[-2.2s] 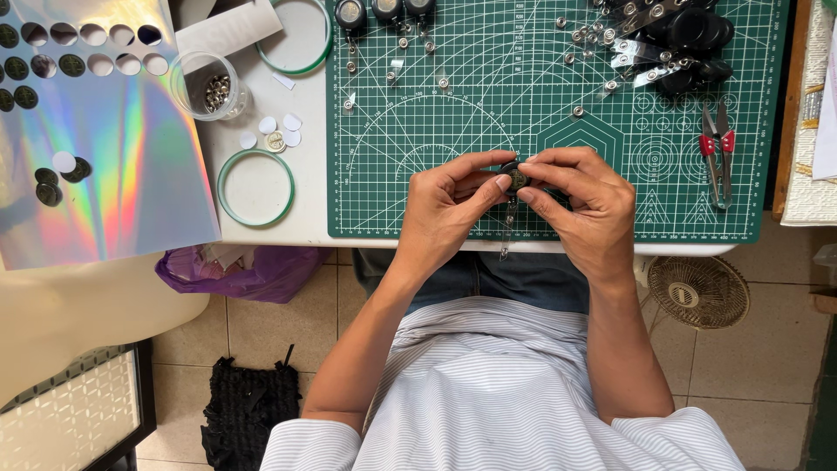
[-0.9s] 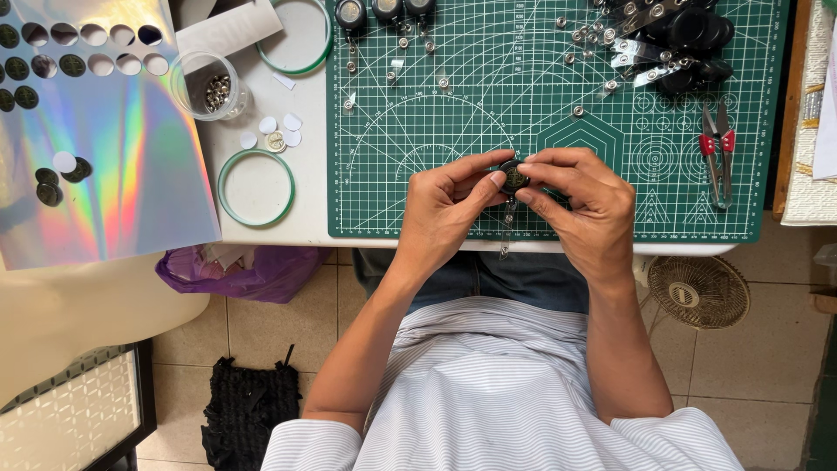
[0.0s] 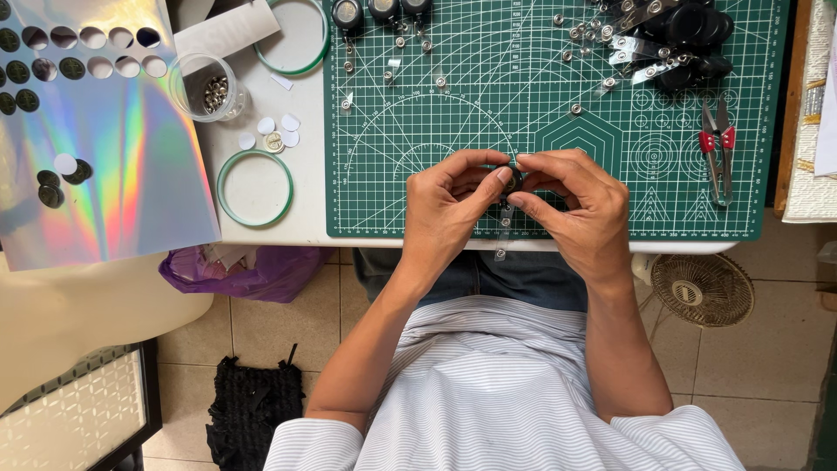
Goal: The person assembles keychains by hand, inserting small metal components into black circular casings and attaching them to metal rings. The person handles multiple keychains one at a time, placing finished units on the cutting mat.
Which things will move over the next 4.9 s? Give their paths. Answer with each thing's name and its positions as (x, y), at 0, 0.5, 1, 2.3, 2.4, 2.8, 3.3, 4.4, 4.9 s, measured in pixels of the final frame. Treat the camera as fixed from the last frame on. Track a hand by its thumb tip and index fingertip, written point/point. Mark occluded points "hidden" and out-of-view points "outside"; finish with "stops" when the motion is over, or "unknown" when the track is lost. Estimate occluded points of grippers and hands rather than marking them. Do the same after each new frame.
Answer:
black badge reel with logo and clear strap: (509, 178) (504, 183) (507, 178) (507, 173) (506, 173) (506, 168) outside outside outside
left hand: (505, 174)/(508, 158) (511, 186)/(509, 161) (505, 191)/(509, 153) (498, 183)/(503, 146) (499, 184)/(504, 146) (497, 180)/(501, 143) (543, 22)/outside outside outside
right hand: (510, 196)/(519, 163) (510, 200)/(520, 166) (513, 194)/(521, 162) (514, 188)/(516, 156) (515, 188)/(516, 155) (514, 184)/(515, 152) (590, 14)/outside outside outside

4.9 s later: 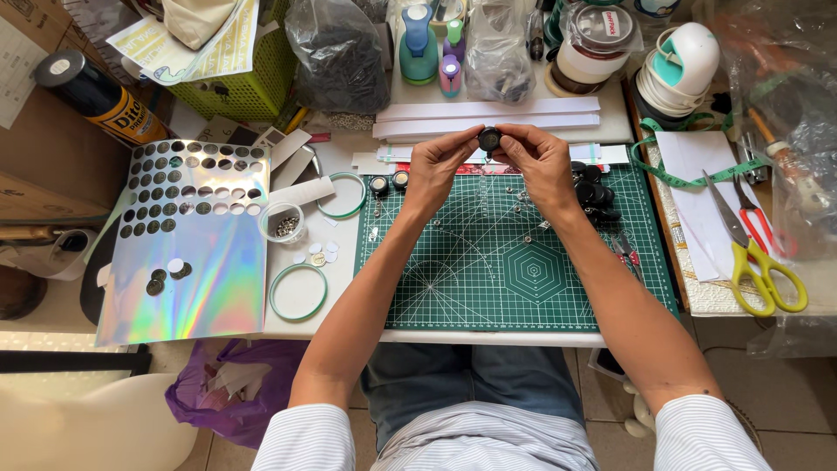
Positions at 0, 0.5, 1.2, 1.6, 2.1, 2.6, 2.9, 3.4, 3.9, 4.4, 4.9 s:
left hand: (484, 134)/(490, 113) (487, 146)/(487, 118) (481, 142)/(486, 124) (486, 148)/(485, 130) (488, 151)/(489, 137) (484, 148)/(486, 142) (483, 147)/(485, 147) (484, 154)/(483, 135) (483, 155)/(480, 133) (478, 152)/(476, 133) (487, 152)/(488, 140)
right hand: (501, 137)/(494, 125) (498, 144)/(495, 132) (498, 145)/(492, 136) (502, 145)/(498, 140) (503, 144)/(502, 147) (501, 144)/(497, 150) (499, 147)/(496, 150) (501, 146)/(498, 142) (498, 147)/(496, 140) (489, 154)/(491, 142) (505, 145)/(505, 148)

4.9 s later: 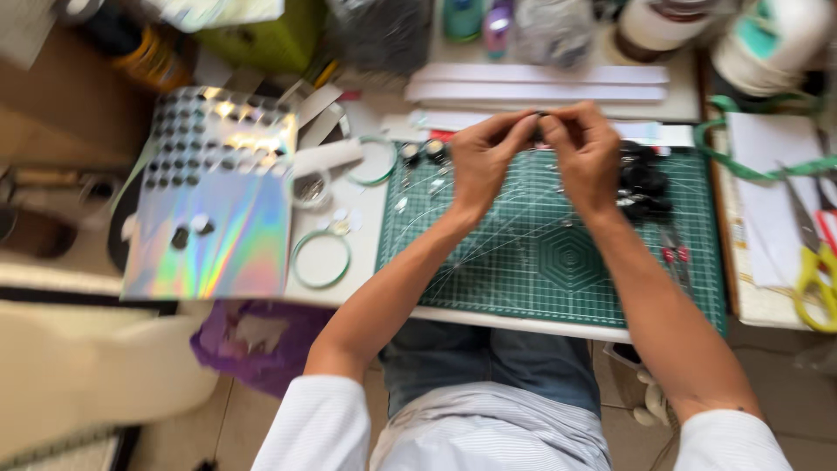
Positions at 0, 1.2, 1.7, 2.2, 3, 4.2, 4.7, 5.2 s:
black badge reel with logo and clear strap: (539, 124) (368, 161) (396, 160) (422, 160) stops
plain black badge reel with clear strap: hidden hidden hidden hidden hidden (535, 222) (492, 328) (528, 310)
left hand: (528, 123)/(530, 110) (375, 177)/(362, 148) (425, 168)/(412, 142) (402, 143)/(393, 118) (524, 185)/(526, 172) (512, 225)/(526, 212) (484, 347)/(483, 320) (504, 330)/(507, 307)
right hand: (548, 117)/(548, 120) (502, 144)/(506, 145) (543, 123)/(542, 117) (641, 74)/(634, 63) (646, 152)/(647, 142) (550, 236)/(522, 206) (558, 322)/(547, 285) (544, 320)/(536, 293)

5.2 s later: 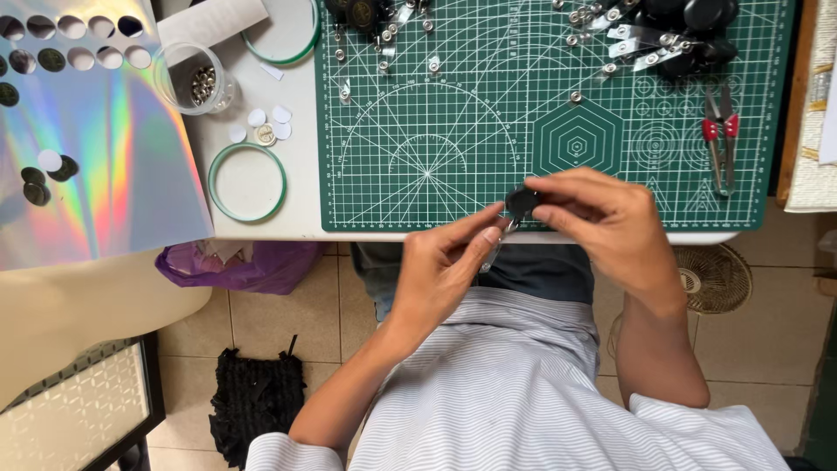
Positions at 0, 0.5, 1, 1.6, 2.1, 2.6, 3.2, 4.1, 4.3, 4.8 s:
plain black badge reel with clear strap: (521, 203) (495, 178) (498, 180) (500, 175) stops
left hand: (493, 232)/(496, 203) (468, 186)/(466, 151) (484, 198)/(479, 164) (487, 194)/(483, 165) (490, 195)/(484, 167) (488, 195)/(478, 163) (459, 199)/(454, 179) (112, 170)/(83, 160) (103, 152)/(74, 145) (81, 151)/(66, 139)
right hand: (539, 214)/(530, 184) (513, 188)/(503, 147) (512, 199)/(515, 163) (514, 193)/(516, 162) (514, 193)/(517, 161) (518, 190)/(520, 160) (593, 163)/(593, 164) (664, 133)/(662, 121) (667, 132)/(665, 120) (672, 131)/(669, 117)

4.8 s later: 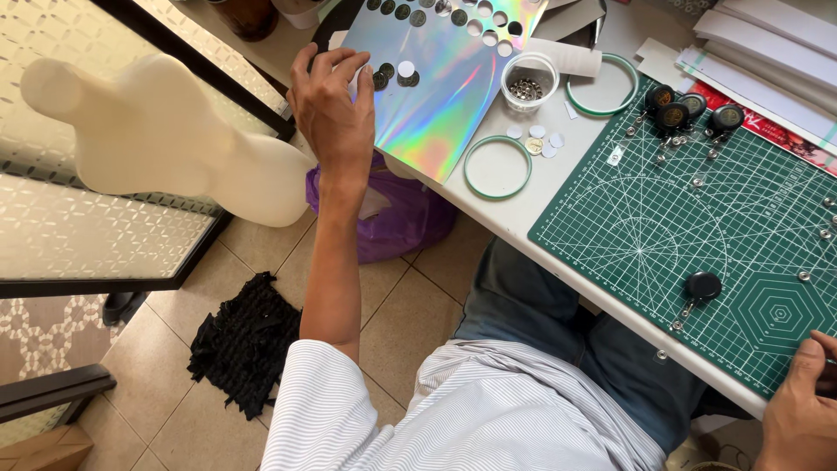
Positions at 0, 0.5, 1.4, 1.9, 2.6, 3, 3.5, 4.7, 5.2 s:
round black logo sticker: (378, 81) (378, 81) (378, 68) (367, 57) (670, 333) (675, 339) (676, 335) stops
left hand: (368, 70)/(366, 58) (376, 89)/(365, 75) (366, 68)/(362, 67) (357, 52)/(360, 40) (659, 320)/(659, 304) (660, 326)/(661, 313) (650, 309)/(658, 295) (651, 342)/(669, 330) (648, 342)/(669, 329)
right hand: (804, 367)/(805, 353) (801, 369)/(804, 358) (794, 366)/(798, 357) (790, 364)/(793, 355) (686, 356)/(695, 337) (662, 351)/(690, 325) (674, 347)/(724, 327) (664, 344)/(709, 331) (661, 344)/(704, 329)

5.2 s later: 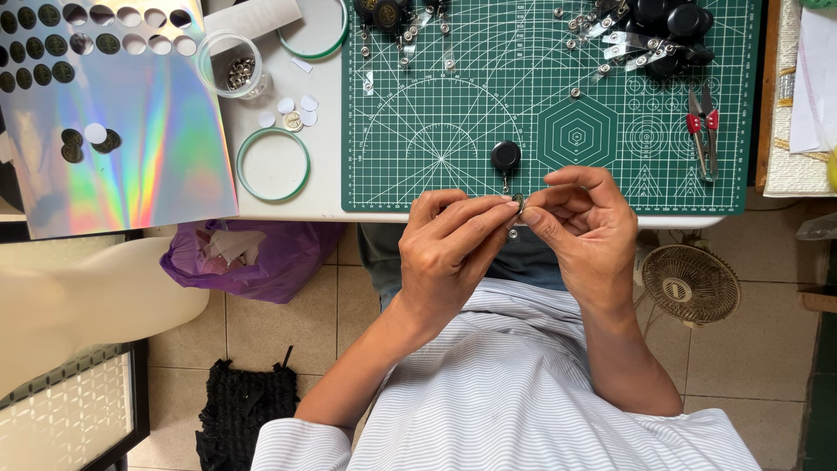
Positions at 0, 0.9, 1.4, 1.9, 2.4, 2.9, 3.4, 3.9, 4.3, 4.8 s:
round black logo sticker: (518, 205) (510, 207) (510, 208) (512, 211) (512, 209) (510, 217) (510, 216) (491, 202) (432, 201) (440, 182)
round white sticker backing paper: hidden hidden hidden hidden hidden hidden (514, 222) (513, 210) (442, 136) hidden
left hand: (510, 222)/(513, 203) (507, 224)/(506, 206) (505, 228)/(510, 208) (504, 228)/(512, 210) (507, 231)/(509, 211) (507, 228)/(504, 211) (501, 223)/(506, 211) (469, 200)/(484, 199) (418, 205)/(425, 194) (432, 190)/(427, 182)
right hand: (529, 211)/(551, 177) (525, 215)/(554, 166) (523, 216)/(556, 161) (523, 217)/(556, 160) (523, 220)/(558, 159) (517, 223)/(551, 160) (516, 225)/(550, 160) (526, 220)/(557, 157) (452, 136)/(444, 116) (376, 69)/(366, 55)

